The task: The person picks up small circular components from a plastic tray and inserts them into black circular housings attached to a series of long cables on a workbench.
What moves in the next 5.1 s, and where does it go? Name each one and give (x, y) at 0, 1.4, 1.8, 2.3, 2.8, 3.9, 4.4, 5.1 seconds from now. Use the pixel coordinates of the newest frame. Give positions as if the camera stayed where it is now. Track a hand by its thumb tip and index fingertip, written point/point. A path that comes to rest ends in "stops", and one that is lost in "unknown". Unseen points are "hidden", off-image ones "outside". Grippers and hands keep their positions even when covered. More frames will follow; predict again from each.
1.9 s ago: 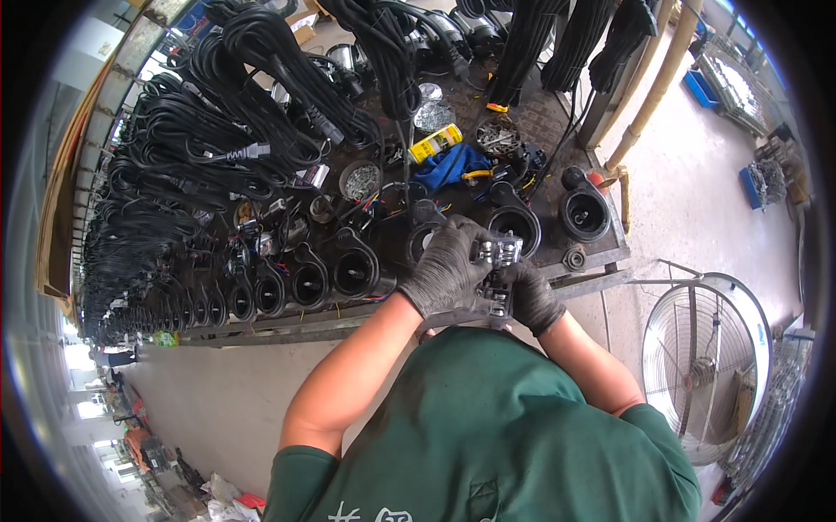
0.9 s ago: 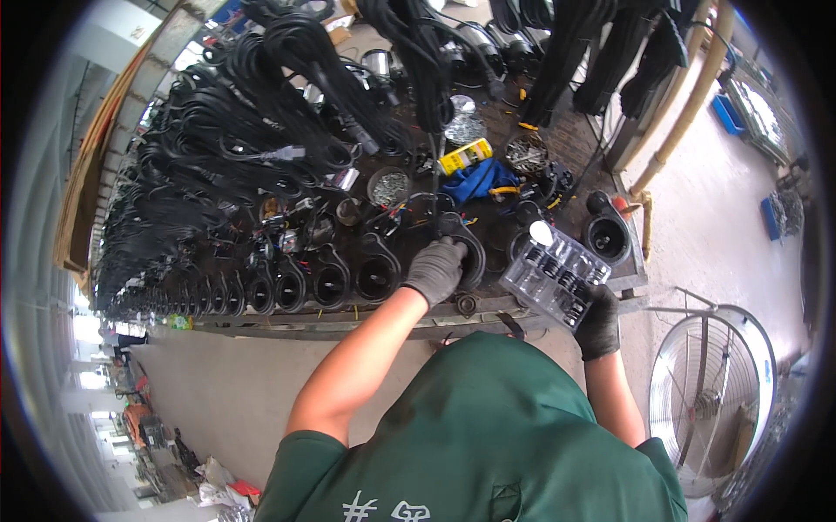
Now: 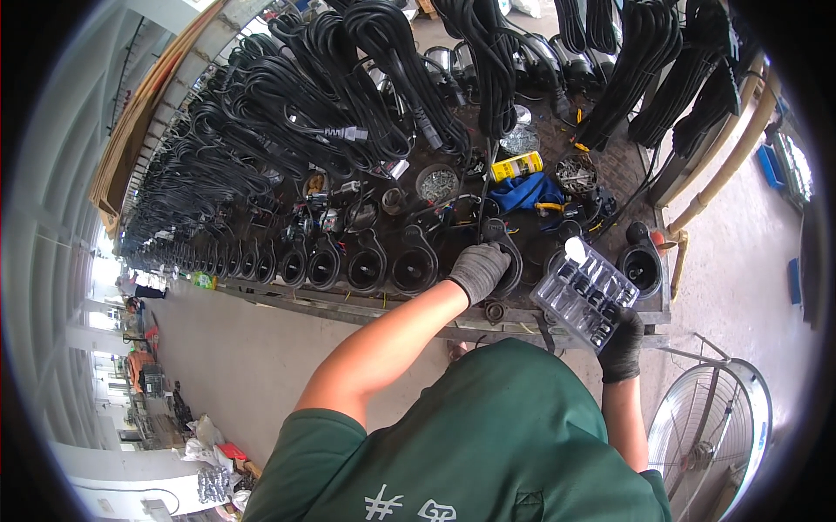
clear plastic parts tray: (584, 295) (578, 314) (574, 311) (606, 308) (632, 315) (651, 322) (657, 297) (664, 268)
small white disc: (575, 249) (544, 269) (545, 266) (597, 266) (635, 273) hidden hidden (650, 227)
small circular seal component: hidden (601, 305) (604, 305) (558, 243) hidden hidden hidden hidden
left hand: (490, 265)/(493, 263) (587, 316)/(607, 291) (594, 315)/(608, 292) (557, 245)/(553, 245) (568, 268)/(556, 265) (578, 271)/(580, 264) (577, 263)/(571, 254) (675, 326)/(685, 301)
right hand: (619, 312)/(609, 284) (600, 324)/(591, 297) (594, 333)/(587, 303) (636, 334)/(630, 302) (659, 344)/(654, 319) (676, 358)/(668, 329) (686, 328)/(672, 298) (691, 291)/(675, 276)

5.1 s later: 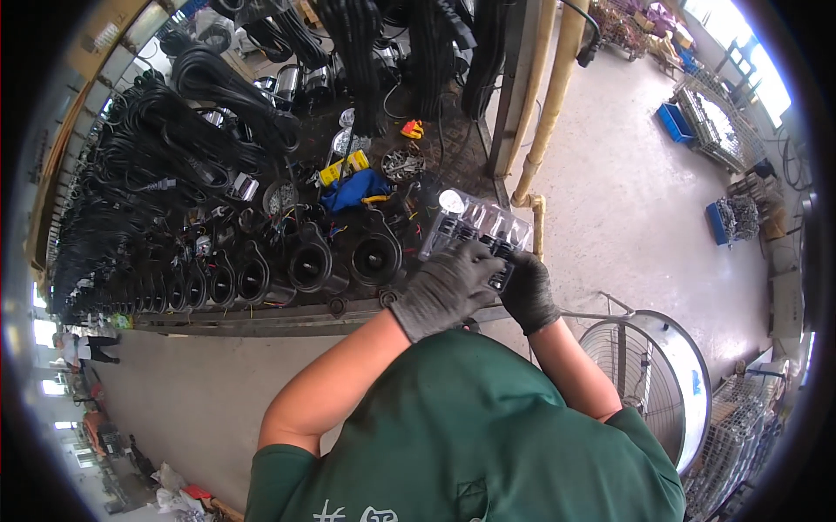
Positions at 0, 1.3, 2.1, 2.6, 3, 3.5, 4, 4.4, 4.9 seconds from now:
clear plastic parts tray: (477, 238) (549, 262) (557, 259) (553, 254) (537, 248) (541, 253) (477, 247) (301, 308) (216, 390)
small white disc: (451, 201) (538, 220) (546, 220) (540, 216) (519, 210) (524, 213) (447, 210) (266, 302) (200, 400)
small circular seal component: (499, 278) (446, 248) hidden hidden hidden hidden hidden hidden hidden
left hand: (491, 294)/(496, 267) (446, 241)/(439, 243) (443, 244)/(445, 241) (444, 245)/(445, 246) (463, 240)/(457, 232) (470, 198)/(498, 201) (449, 249)/(453, 233) (258, 317)/(266, 311) (202, 400)/(194, 397)
right hand: (516, 255)/(495, 243) (578, 278)/(566, 264) (586, 277)/(574, 261) (583, 273)/(571, 258) (574, 265)/(556, 249) (578, 270)/(561, 256) (505, 262)/(494, 247) (321, 293)/(307, 286) (213, 370)/(212, 372)

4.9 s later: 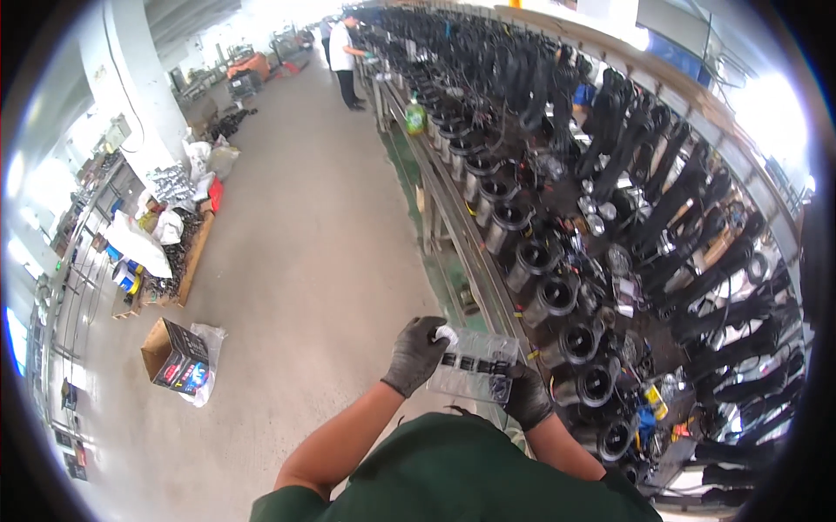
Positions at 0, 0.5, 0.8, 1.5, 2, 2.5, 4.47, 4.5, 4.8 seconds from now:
clear plastic parts tray: (473, 365) (437, 269) (412, 202) (360, 120) (362, 108) (366, 96) (396, 100) (409, 94) (403, 95)
small white disc: (445, 335) (351, 255) hidden hidden hidden hidden hidden hidden hidden
left hand: (446, 339)/(443, 322) (351, 255)/(354, 254) (294, 345)/(293, 341) (265, 257)/(266, 253) (270, 236)/(271, 238) (266, 198)/(268, 198) (288, 134)/(289, 134) (291, 137)/(293, 136) (283, 145)/(283, 146)
right hand: (511, 372)/(493, 354) (468, 275)/(451, 269) (438, 208)/(423, 205) (374, 124)/(372, 125) (373, 114)/(372, 112) (375, 103)/(376, 101) (411, 108)/(411, 110) stops

